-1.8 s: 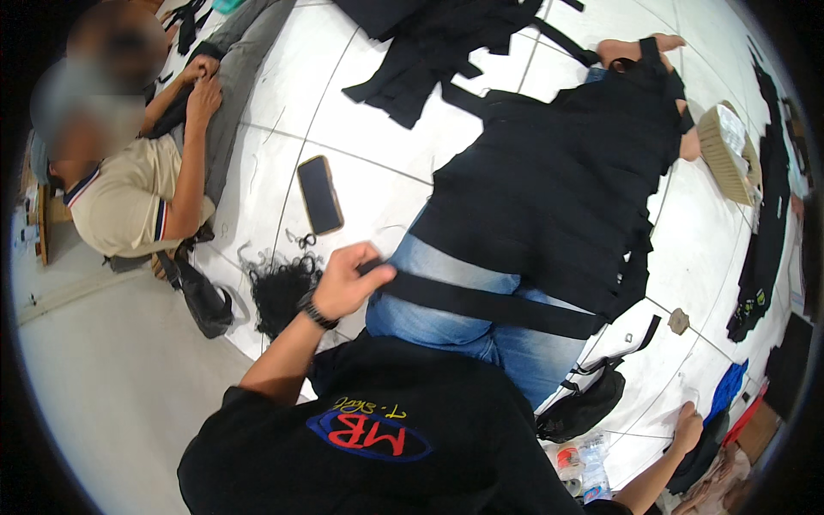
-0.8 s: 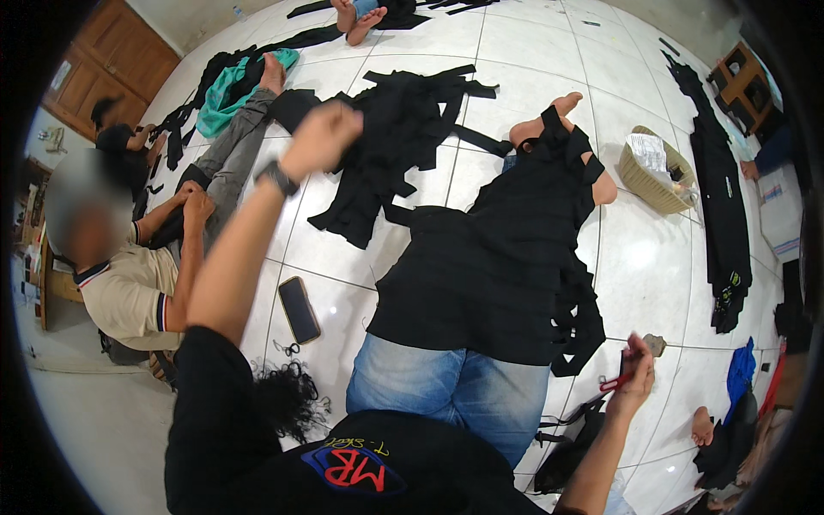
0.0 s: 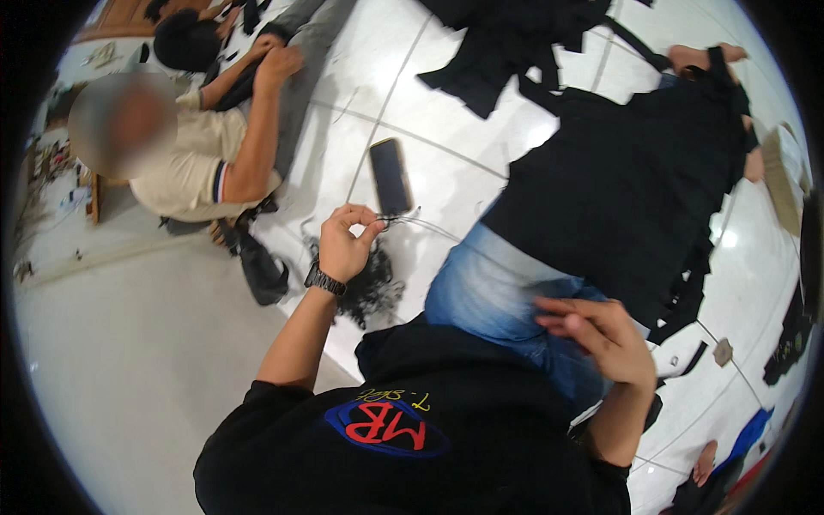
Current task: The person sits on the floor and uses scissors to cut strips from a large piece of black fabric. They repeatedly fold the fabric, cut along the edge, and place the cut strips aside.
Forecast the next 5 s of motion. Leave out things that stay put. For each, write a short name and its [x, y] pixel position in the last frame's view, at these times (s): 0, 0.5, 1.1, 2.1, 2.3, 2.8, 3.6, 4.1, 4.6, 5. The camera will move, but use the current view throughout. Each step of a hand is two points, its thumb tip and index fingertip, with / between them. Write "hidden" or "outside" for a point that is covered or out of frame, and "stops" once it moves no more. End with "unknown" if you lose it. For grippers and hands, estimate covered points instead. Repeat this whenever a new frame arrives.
large black fabric panel of joined strips: [618, 193] [628, 181] [641, 192] [616, 170] [618, 175] [632, 165] [626, 165] [632, 164] [629, 159] [637, 163]
red thread snips: hidden hidden hidden hidden hidden [645, 333] [657, 313] [669, 336] [655, 349] [694, 359]
loop of black thread: [393, 221] [316, 265] hidden hidden hidden hidden hidden hidden hidden hidden
left hand: [379, 229]/[375, 229] [312, 275]/[312, 256] [520, 159]/[518, 160] [444, 130]/[444, 134] [458, 134]/[449, 121] [650, 300]/[656, 284] [674, 283]/[674, 271] [660, 313]/[685, 275] [631, 312]/[663, 275] [620, 296]/[655, 257]
right hand: [573, 310]/[552, 298] [683, 312]/[688, 299] [676, 329]/[686, 309] [634, 344]/[637, 342] [634, 353]/[634, 353] [638, 326]/[640, 331] [643, 298]/[643, 296] [686, 320]/[680, 317] [662, 343]/[662, 340] [737, 354]/[710, 334]

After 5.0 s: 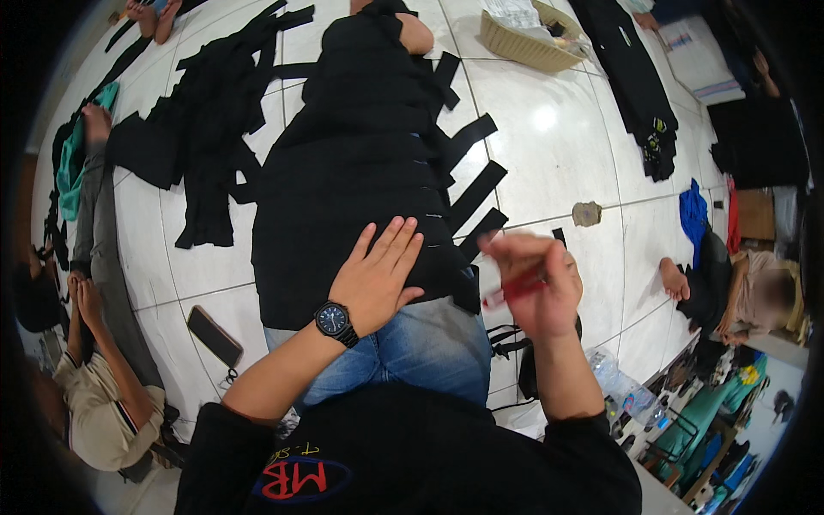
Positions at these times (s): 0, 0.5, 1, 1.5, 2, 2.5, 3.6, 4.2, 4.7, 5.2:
large black fabric panel of joined strips: [354, 167] [354, 167] [354, 167] [354, 167] [354, 167] [354, 167] [354, 167] [354, 167] [354, 167] [359, 183]
red thread snips: [515, 286] hidden hidden hidden hidden [540, 317] hidden [533, 290] hidden hidden
loop of black thread: hidden hidden hidden hidden hidden hidden [524, 205] hidden hidden [496, 223]
left hand: [419, 290]/[418, 236] [403, 288]/[404, 235] [389, 281]/[393, 238] [379, 283]/[378, 239] [389, 295]/[387, 250] [407, 289]/[409, 257] [373, 283]/[365, 245] [375, 296]/[365, 258] [371, 290]/[364, 254] [311, 300]/[261, 283]
right hand: [565, 236]/[512, 252] [485, 299]/[484, 319] [526, 274]/[537, 283] [536, 255]/[547, 260] [472, 282]/[489, 280] [530, 293]/[538, 321] [508, 226]/[505, 204] [537, 240]/[511, 247] [582, 242]/[594, 246] [475, 242]/[489, 240]

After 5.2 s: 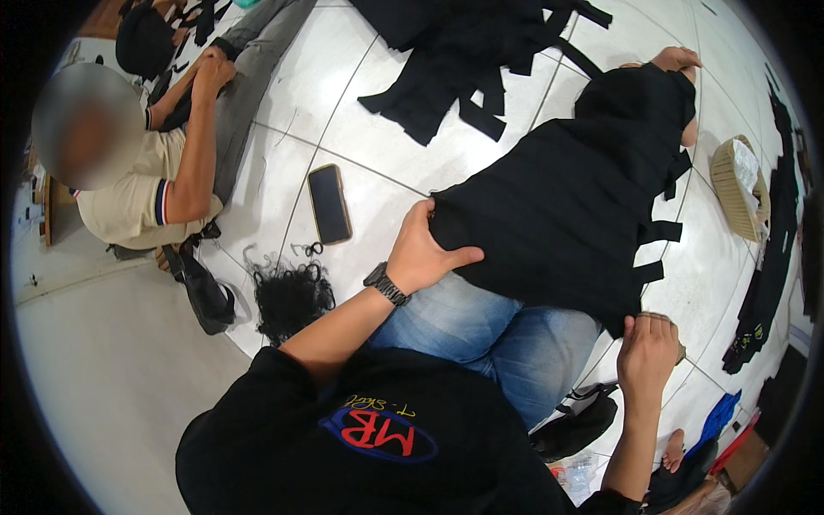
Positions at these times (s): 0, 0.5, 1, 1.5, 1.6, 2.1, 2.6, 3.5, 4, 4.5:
large black fabric panel of joined strips: [573, 193] [573, 197] [592, 197] [598, 202] [597, 201] [595, 200] [577, 201] [572, 216] [573, 215] [576, 206]
loop of black thread: [654, 318] hidden hidden hidden hidden hidden [671, 349] [652, 364] [673, 383] [664, 347]
left hand: [479, 255]/[435, 200] [469, 222]/[427, 178] [529, 289]/[547, 230] [531, 294]/[555, 240] [531, 294]/[554, 240] [528, 295]/[554, 241] [473, 240]/[444, 207] [451, 243]/[440, 239] [455, 245]/[441, 242] [448, 239]/[437, 234]
right hand: [631, 319]/[639, 325] [600, 350]/[607, 357] [598, 357]/[604, 361] [643, 363]/[651, 376] [650, 369]/[655, 379] [666, 380]/[667, 393] [644, 354]/[672, 314] [635, 372]/[638, 372] [661, 382]/[664, 384] [642, 348]/[659, 318]

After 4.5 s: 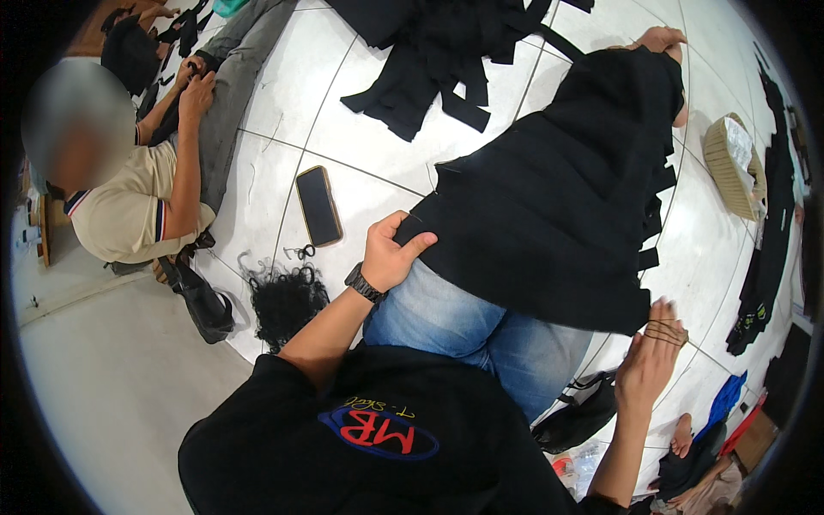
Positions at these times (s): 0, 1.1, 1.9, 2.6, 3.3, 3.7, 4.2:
large black fabric panel of joined strips: [566, 193] [564, 199] [568, 206] [568, 202] [597, 187] stops
red thread snips: hidden [630, 380] hidden hidden [667, 408] [649, 386] [513, 343]
loop of black thread: [664, 332] hidden [659, 352] hidden hidden [673, 375] [549, 259]
right hand: [642, 334]/[658, 303] [626, 346]/[632, 338] [643, 354]/[648, 358] [675, 386]/[675, 391] [697, 397]/[684, 391] [686, 383]/[674, 365] [590, 293]/[545, 231]

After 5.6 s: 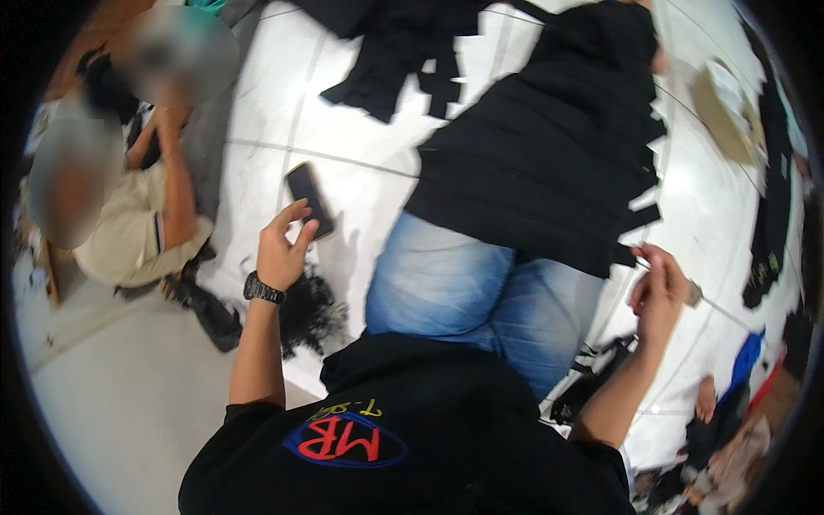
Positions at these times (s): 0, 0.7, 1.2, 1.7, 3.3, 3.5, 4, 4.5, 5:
large black fabric panel of joined strips: [554, 154] [531, 161] [552, 159] [549, 142] stops
red thread snips: hidden hidden [632, 337] [600, 288] [682, 299] [675, 303] [659, 312] [639, 324] hidden
left hand: [310, 222]/[305, 204] [326, 146]/[332, 148] [502, 198]/[514, 156] [598, 244]/[604, 235] [576, 272]/[610, 224] [571, 263]/[609, 220] [552, 251]/[578, 208] [554, 247]/[573, 204] [552, 247]/[567, 204]
right hand: [651, 254]/[641, 248] [600, 280]/[606, 263] [646, 319]/[633, 296] [582, 286]/[587, 276] [663, 280]/[655, 278] [618, 291]/[619, 281] [622, 255]/[630, 247] [664, 279]/[634, 307] [606, 311]/[602, 327]

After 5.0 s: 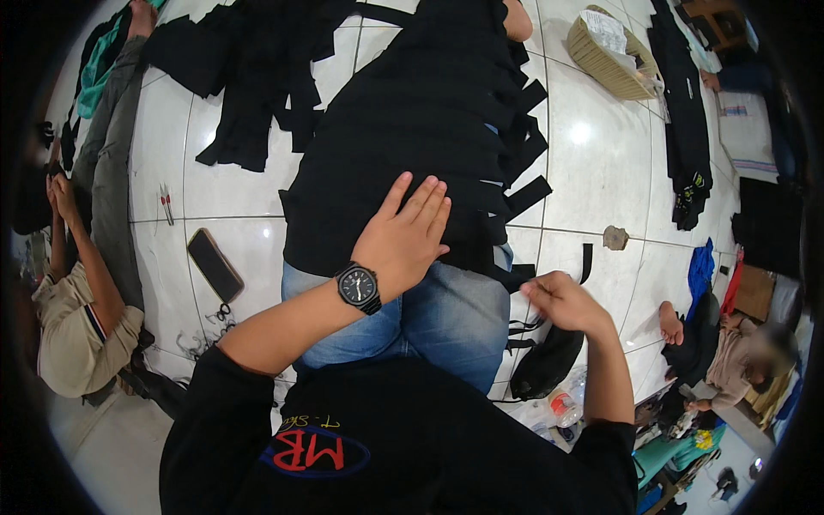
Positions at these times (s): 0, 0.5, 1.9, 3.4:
left hand: [444, 246]/[447, 200] [433, 239]/[440, 202] [419, 238]/[430, 206] [415, 257]/[422, 215]
right hand: [523, 289]/[526, 303] [592, 260]/[594, 259] [618, 264]/[627, 271] [616, 258]/[623, 265]

